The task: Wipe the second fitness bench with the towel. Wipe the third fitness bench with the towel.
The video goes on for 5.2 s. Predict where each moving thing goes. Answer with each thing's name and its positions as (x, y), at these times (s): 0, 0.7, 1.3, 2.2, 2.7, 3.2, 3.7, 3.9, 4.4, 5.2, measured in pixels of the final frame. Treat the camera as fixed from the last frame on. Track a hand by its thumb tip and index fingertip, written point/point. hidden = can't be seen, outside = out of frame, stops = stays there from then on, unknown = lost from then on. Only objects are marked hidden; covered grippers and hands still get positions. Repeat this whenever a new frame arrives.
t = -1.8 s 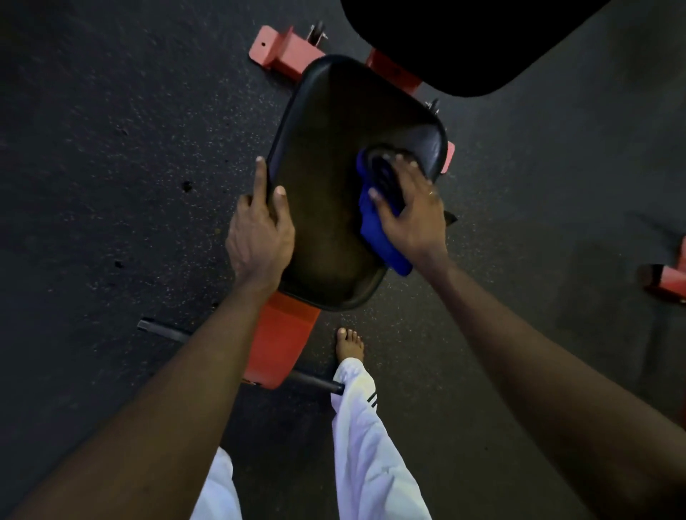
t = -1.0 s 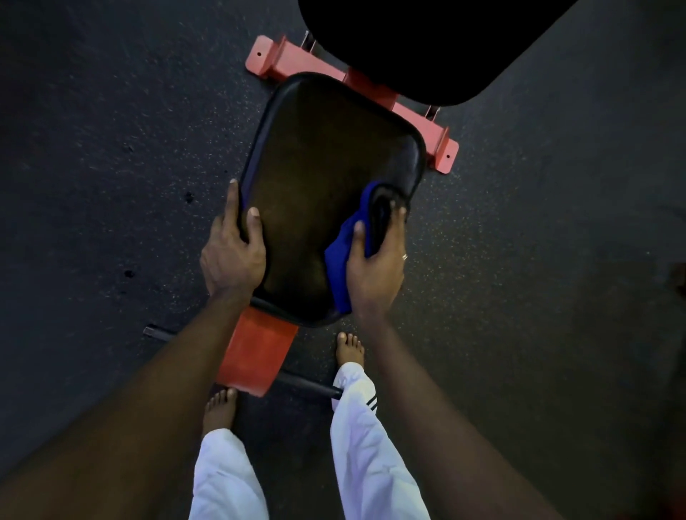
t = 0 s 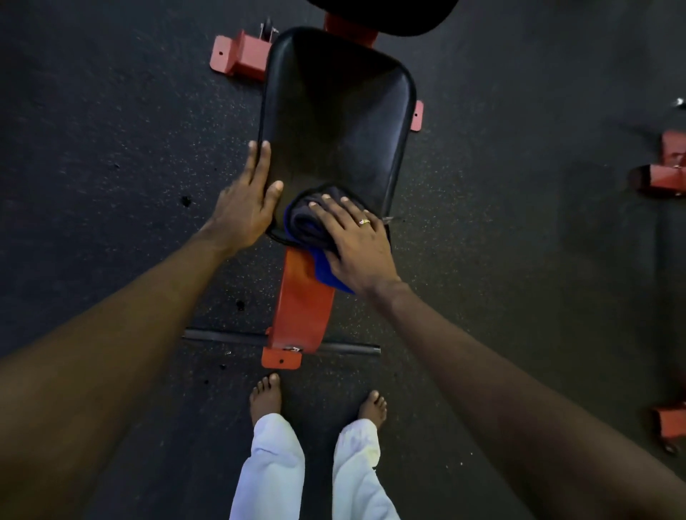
blue and black towel: (319, 232) (619, 265) hidden hidden outside outside outside outside outside outside
left hand: (279, 182)/(263, 142) (404, 180)/(391, 114) unknown
right hand: (326, 247)/(317, 201) (639, 246)/(653, 197) unknown

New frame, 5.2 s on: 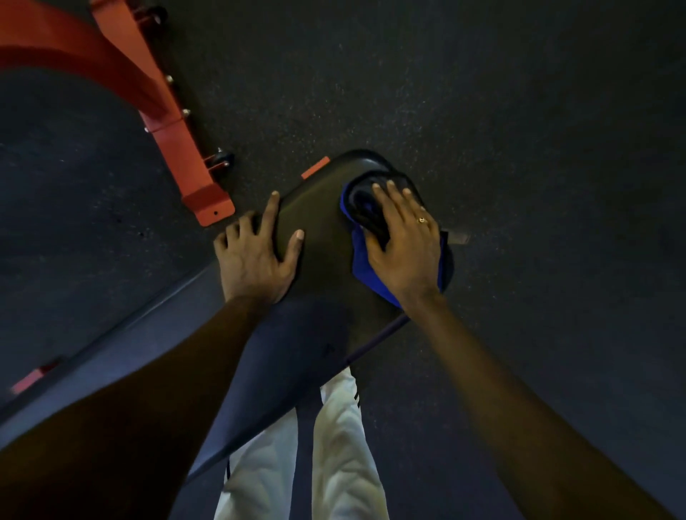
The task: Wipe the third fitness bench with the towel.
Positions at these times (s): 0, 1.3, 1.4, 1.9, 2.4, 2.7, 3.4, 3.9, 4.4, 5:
blue and black towel: (378, 229) (413, 292) (404, 307) (388, 278) (326, 229) (299, 225) (299, 277) (292, 333) (331, 347) (328, 333)
left hand: (298, 231)/(271, 194) (288, 230)/(271, 196) (287, 228)/(268, 194) (243, 268)/(228, 227) (224, 279)/(209, 245) (184, 301)/(176, 276) (187, 303)/(176, 278) (186, 300)/(173, 275) (183, 303)/(159, 268) (132, 362)/(112, 319)
right hand: (368, 229)/(383, 187) (423, 277)/(454, 269) (406, 297)/(449, 281) (383, 276)/(409, 240) (315, 223)/(337, 182) (286, 215)/(298, 176) (284, 277)/(316, 238) (287, 345)/(301, 295) (326, 346)/(360, 317) (332, 335)/(351, 295)

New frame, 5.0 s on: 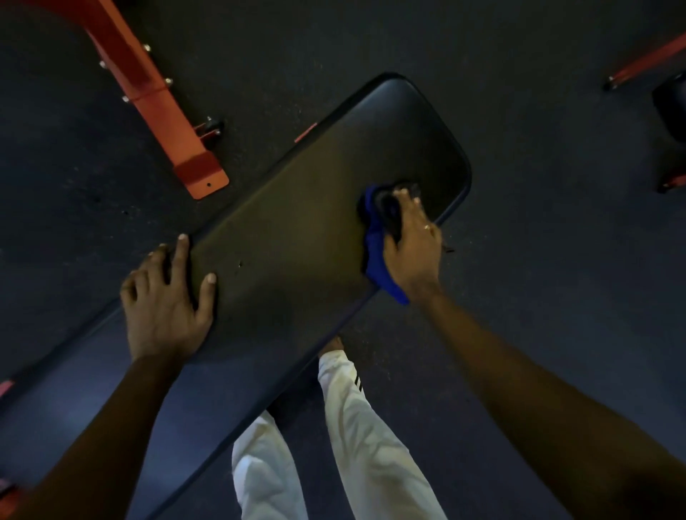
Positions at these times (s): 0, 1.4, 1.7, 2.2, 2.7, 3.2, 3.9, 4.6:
blue and black towel: (384, 234) (273, 205) (343, 219) (360, 248) (366, 268) (378, 255) (187, 308) (159, 306)
left hand: (209, 272)/(176, 237) (171, 297)/(143, 267) (171, 296)/(140, 266) (171, 295)/(137, 264) (170, 293)/(138, 262) (168, 299)/(140, 264) (80, 367)/(44, 339) (35, 403)/(5, 372)
right hand: (389, 234)/(403, 193) (248, 205)/(272, 168) (324, 205)/(357, 175) (353, 247)/(375, 210) (359, 263)/(390, 236) (376, 241)/(413, 228) (180, 322)/(168, 273) (129, 312)/(154, 265)

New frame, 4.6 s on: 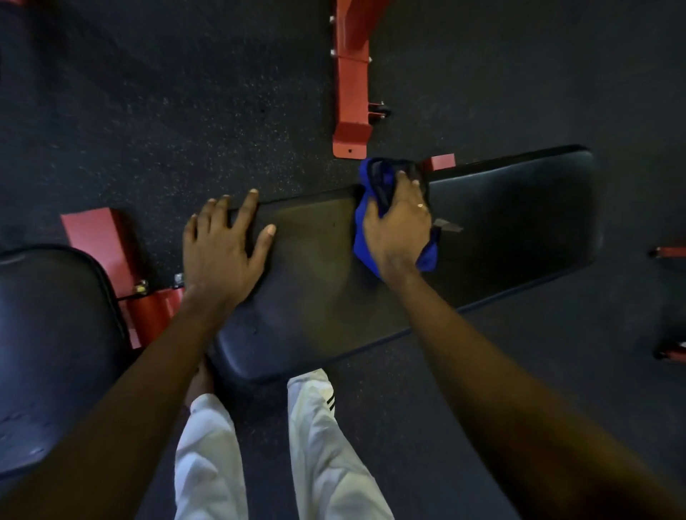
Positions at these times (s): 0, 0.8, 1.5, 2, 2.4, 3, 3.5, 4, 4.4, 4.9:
blue and black towel: (386, 210) (420, 294) (411, 303) (369, 279) (312, 256) (260, 243) (235, 254) (204, 273) (246, 286) (277, 241)
left hand: (266, 227)/(247, 192) (258, 227)/(241, 194) (255, 225)/(239, 196) (252, 234)/(238, 198) (177, 256)/(161, 214) (85, 288)/(67, 242) stops
right hand: (370, 201)/(399, 179) (419, 292)/(444, 264) (411, 301)/(443, 284) (363, 268)/(398, 244) (296, 244)/(322, 205) (231, 232)/(261, 200) (210, 257)/(224, 211) (176, 291)/(173, 247) (245, 298)/(243, 243) (261, 225)/(302, 196)

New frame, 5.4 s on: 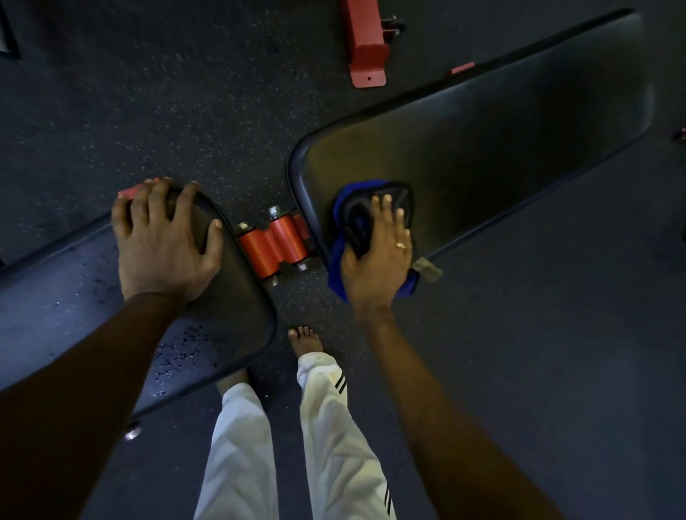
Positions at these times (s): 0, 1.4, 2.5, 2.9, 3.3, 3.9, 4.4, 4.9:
blue and black towel: (362, 232) (346, 287) (185, 256) (209, 283) (240, 304) (175, 372) (130, 385) (121, 364)
left hand: (215, 222)/(182, 183) (207, 225)/(179, 185) (58, 277)/(38, 234) (62, 277)/(40, 235) (61, 275)/(38, 231) (58, 303)/(43, 245) (12, 331)/(2, 269) (1, 336)/outside
right hand: (351, 249)/(376, 201) (354, 295)/(359, 246) (157, 254)/(182, 202) (194, 287)/(213, 237) (236, 291)/(272, 262) (166, 367)/(217, 338) (123, 375)/(176, 348) (110, 352)/(151, 306)

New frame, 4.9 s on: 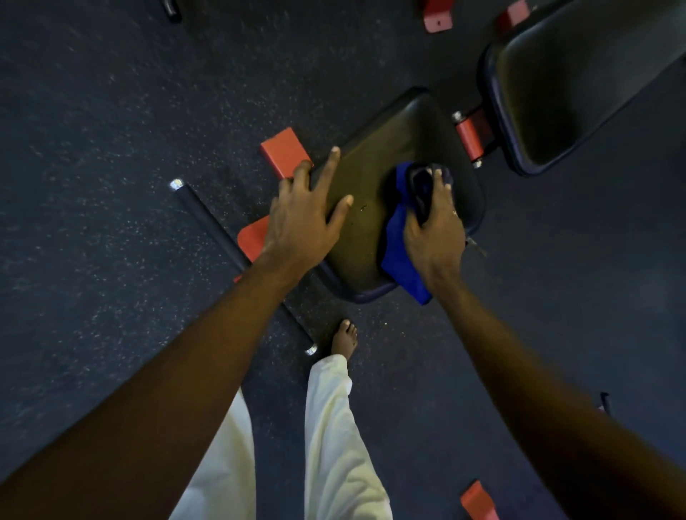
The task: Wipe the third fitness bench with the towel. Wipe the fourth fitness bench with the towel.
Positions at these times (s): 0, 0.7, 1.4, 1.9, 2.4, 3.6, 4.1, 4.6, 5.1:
blue and black towel: (411, 225) (399, 141) (327, 203) (370, 235) (412, 224) (385, 272) (306, 250) (363, 308) (430, 315)
left hand: (349, 199)/(332, 149) (332, 208)/(317, 158) (246, 181)/(244, 204) (319, 170)/(321, 160) (353, 175)/(332, 140) (350, 175)/(333, 140) (315, 183)/(325, 143) (295, 207)/(304, 162) (337, 191)/(306, 120)
right hand: (409, 212)/(433, 173) (391, 102)/(413, 86) (303, 239)/(295, 187) (371, 258)/(370, 197) (408, 223)/(430, 178) (383, 275)/(427, 248) (286, 268)/(287, 214) (374, 336)/(389, 279) (454, 327)/(474, 262)

